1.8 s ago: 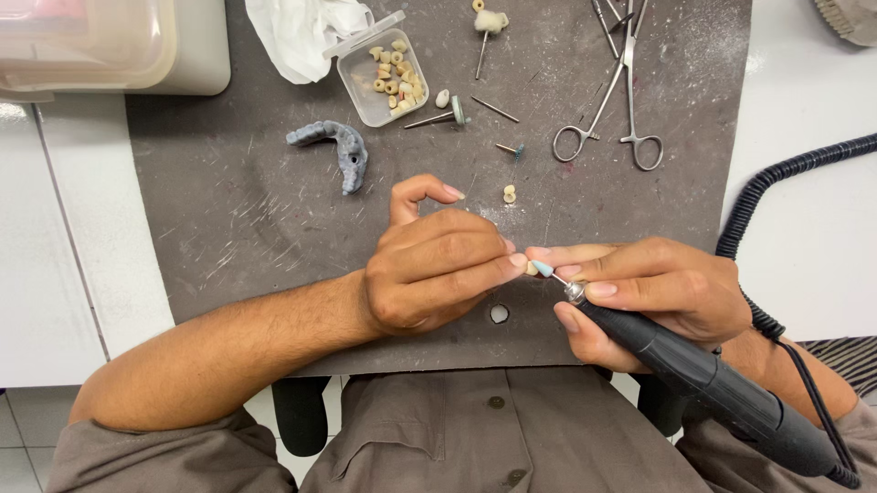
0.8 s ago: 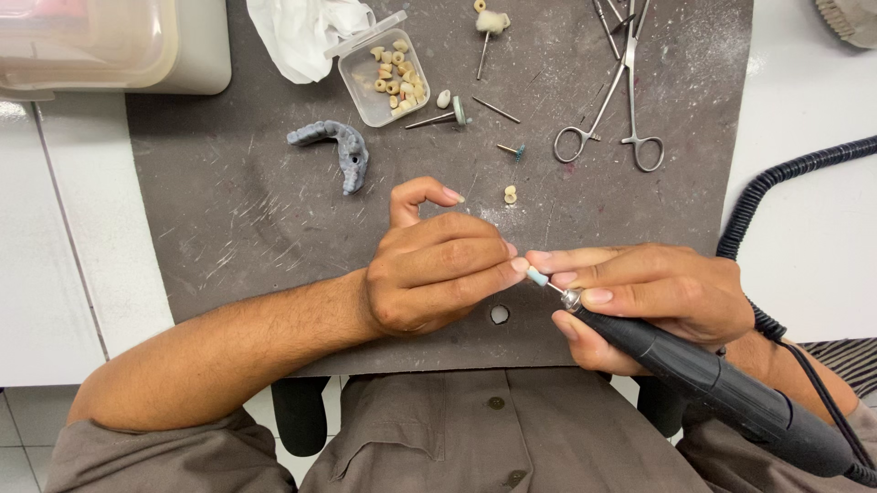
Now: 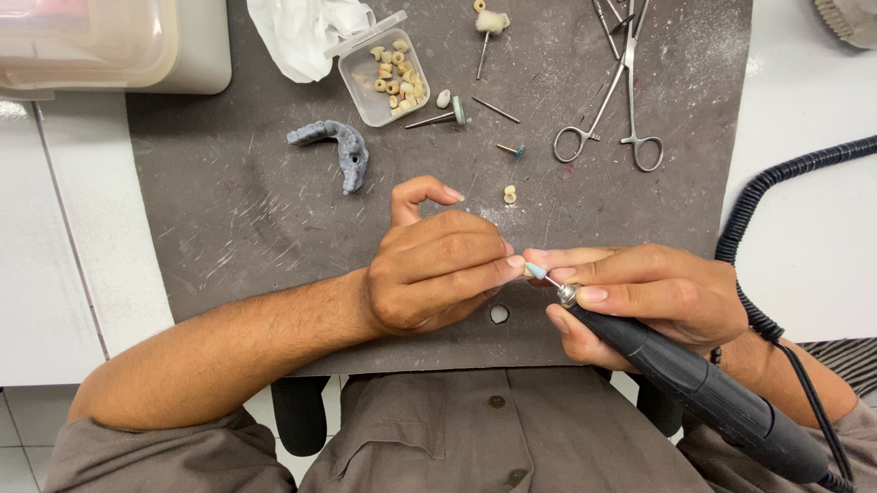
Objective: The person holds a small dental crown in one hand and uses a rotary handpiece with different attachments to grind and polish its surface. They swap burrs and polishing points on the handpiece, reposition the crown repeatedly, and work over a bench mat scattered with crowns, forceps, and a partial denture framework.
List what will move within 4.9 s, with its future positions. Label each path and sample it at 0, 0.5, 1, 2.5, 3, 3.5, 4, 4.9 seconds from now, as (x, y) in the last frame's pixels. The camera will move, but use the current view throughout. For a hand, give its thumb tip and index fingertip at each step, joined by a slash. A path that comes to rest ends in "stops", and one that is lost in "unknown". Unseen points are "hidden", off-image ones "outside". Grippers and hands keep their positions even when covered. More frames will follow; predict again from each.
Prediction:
black rotary handpiece: (695, 382) (756, 329) (649, 275) (833, 242) (683, 318) (683, 338) (641, 359) (693, 115)
small ivory dental crown: (526, 270) (519, 221) (528, 169) (504, 178) (533, 219) (541, 249) hidden hidden
light blue polishing point: (539, 273) (575, 227) (606, 99) (710, 51) (638, 149) (657, 188) (614, 242) (586, 271)
left hand: (509, 272)/(514, 268) (514, 234)/(506, 220) (512, 166)/(525, 181) (500, 187)/(499, 167) (521, 228)/(520, 211) (531, 259)/(532, 240) (520, 248)/(526, 234) (509, 185)/(492, 170)
right hand: (552, 311)/(582, 275) (642, 276)/(645, 219) (536, 190)/(578, 159) (755, 118)/(716, 85) (567, 240)/(607, 206) (565, 268)/(617, 243) (541, 319)/(573, 281) (641, 148)/(627, 138)

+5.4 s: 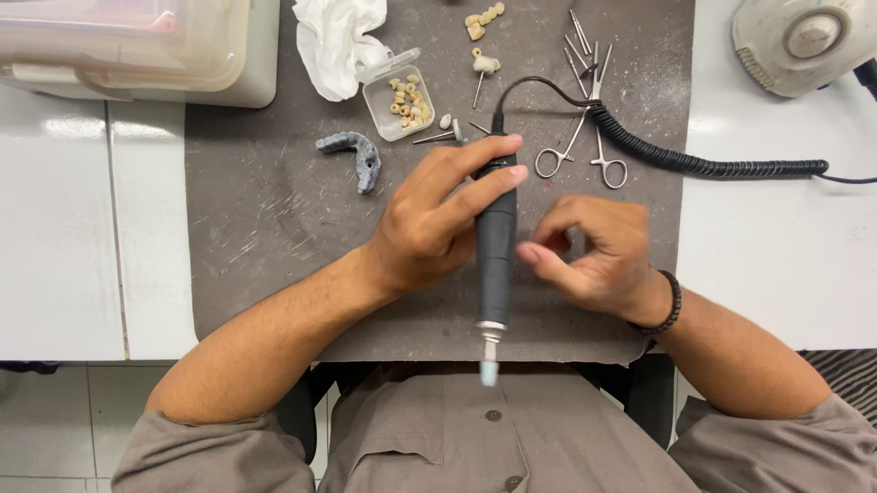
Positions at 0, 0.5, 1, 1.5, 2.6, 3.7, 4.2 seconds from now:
black rotary handpiece: (496, 236) (504, 263) (490, 319) (476, 267) (485, 257) (508, 107) (501, 123)
light blue polishing point: (489, 370) (391, 283) (414, 341) (392, 222) (395, 220) hidden (443, 13)
left hand: (508, 210)/(524, 168) (530, 287)/(523, 233) (549, 352)/(523, 347) (528, 278)/(541, 301) (518, 246)/(524, 281) (575, 48)/(566, 100) (578, 57)/(535, 123)
right hand: (513, 243)/(538, 230) (500, 264)/(505, 232) (503, 334)/(477, 301) (501, 307)/(474, 273) (490, 282)/(488, 271) (484, 130)/(494, 103) (471, 107)/(478, 123)

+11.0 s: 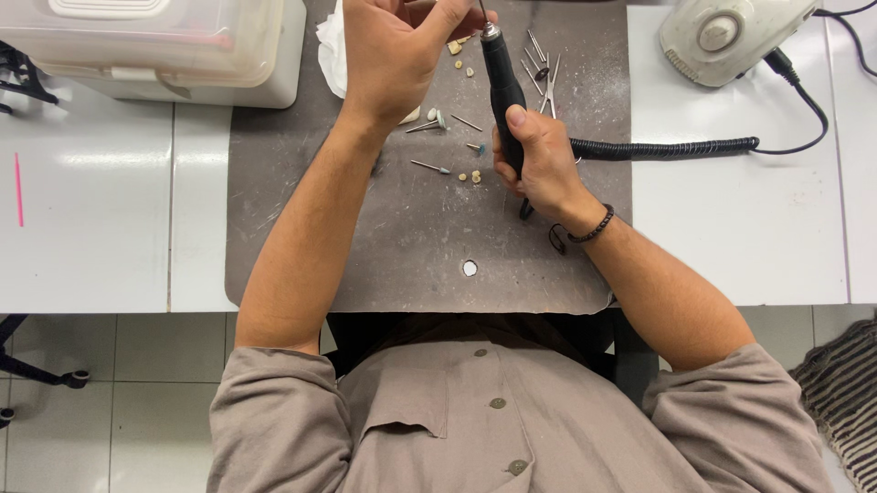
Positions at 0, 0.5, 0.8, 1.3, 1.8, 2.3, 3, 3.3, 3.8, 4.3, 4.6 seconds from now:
black rotary handpiece: (508, 107) (509, 108) (506, 111) (506, 106) (499, 111) (505, 115) (522, 101) (549, 92) (561, 90) (565, 134) (567, 150)
small ivory dental crown: (463, 177) (463, 177) (463, 177) (463, 177) (463, 177) (463, 177) (463, 177) (463, 177) (472, 150) (482, 123) (496, 148)
white felt polishing wheel: hidden hidden hidden hidden hidden (493, 16) hidden hidden hidden (562, 79) (578, 111)
right hand: (494, 70)/(481, 136) (495, 72)/(481, 135) (497, 78)/(481, 140) (495, 81)/(481, 139) (494, 80)/(479, 145) (508, 67)/(487, 142) (482, 105)/(488, 123) (520, 76)/(507, 106) (540, 83)/(537, 66) (538, 125)/(541, 126) (519, 156)/(520, 142)

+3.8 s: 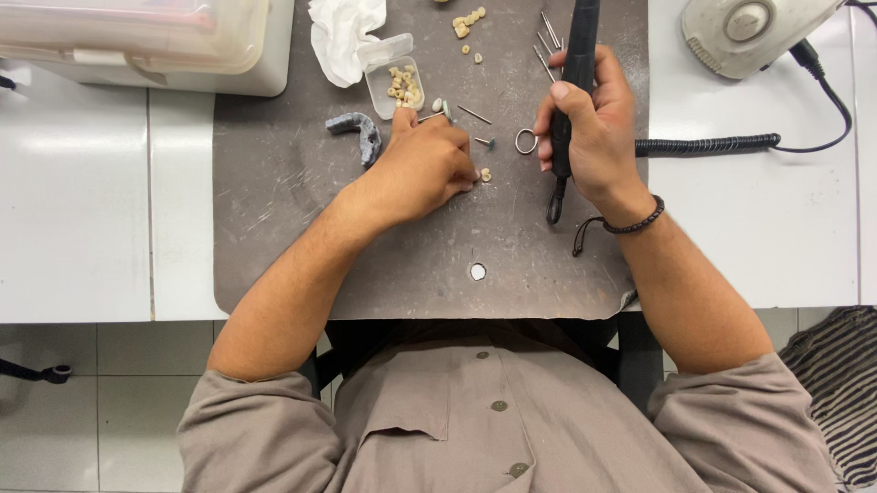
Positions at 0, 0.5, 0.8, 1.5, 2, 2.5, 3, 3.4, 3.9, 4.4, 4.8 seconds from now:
black rotary handpiece: (575, 79) (578, 127) (580, 145) (570, 162) (596, 126) (594, 159) (597, 160) (603, 153) (622, 152) (604, 158) (600, 162)
small ivory dental crown: (481, 146) (492, 116) (506, 143) (512, 162) (507, 137) (514, 151) (515, 155) (516, 154) (515, 177) (511, 188) (507, 188)
white felt polishing wheel: hidden (576, 67) (594, 103) (574, 125) (573, 91) (530, 166) (530, 169) (536, 146) (585, 153) (539, 196) (525, 196)
left hand: (472, 188)/(475, 181) (488, 129)/(493, 110) (497, 161)/(499, 145) (502, 170)/(513, 164) (501, 150)/(506, 144) (505, 163)/(505, 153) (507, 166)/(508, 158) (507, 165)/(513, 157) (502, 186)/(514, 187) (502, 197)/(498, 193) (505, 199)/(498, 190)
right hand: (553, 71)/(550, 52) (549, 117)/(552, 118) (528, 150)/(529, 135) (518, 167)/(523, 157) (552, 118)/(573, 97) (499, 200)/(563, 163) (502, 206)/(565, 164) (505, 192)/(566, 157) (530, 190)/(597, 150) (499, 211)/(570, 179) (499, 223)/(568, 179)

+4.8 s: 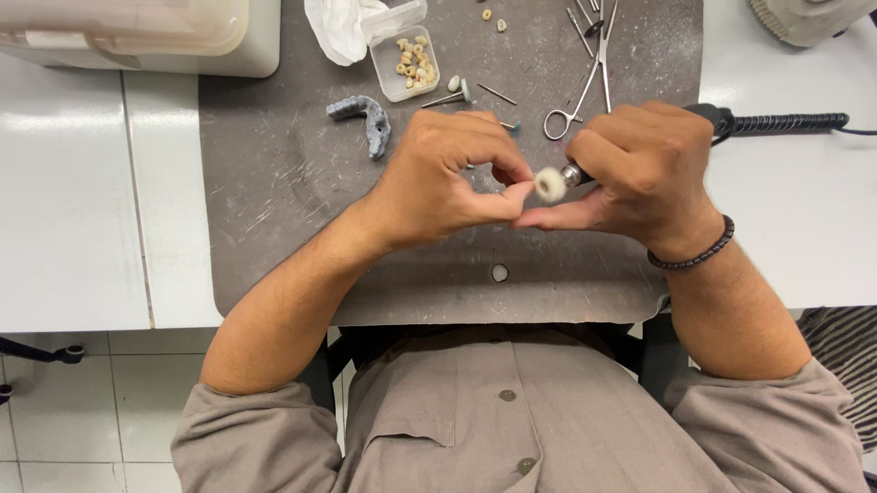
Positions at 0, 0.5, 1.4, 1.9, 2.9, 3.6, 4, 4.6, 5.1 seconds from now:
black rotary handpiece: (637, 148) (635, 149) (640, 161) (630, 188) (641, 167) (632, 160) (636, 163) (623, 176) (624, 200)
small ivory dental crown: (533, 181) (531, 179) (553, 175) (549, 171) (552, 168) (551, 175) (550, 180) (550, 176) (536, 176)
white felt polishing wheel: (550, 185) (547, 174) (584, 178) (622, 237) (602, 176) (563, 174) (580, 178) (568, 201) (610, 250)
left hand: (530, 192)/(522, 182) (524, 185)/(512, 179) (537, 186)/(538, 180) (535, 179)/(541, 175) (543, 181)/(540, 163) (541, 186)/(536, 170) (544, 194)/(540, 174) (538, 189)/(535, 171) (518, 172)/(537, 180)
right hand: (520, 215)/(599, 165) (515, 227)/(598, 164) (542, 223)/(611, 164) (559, 171)/(572, 152) (535, 195)/(599, 157) (522, 197)/(604, 169) (520, 196)/(608, 170) (518, 202)/(593, 181) (541, 189)/(556, 164)

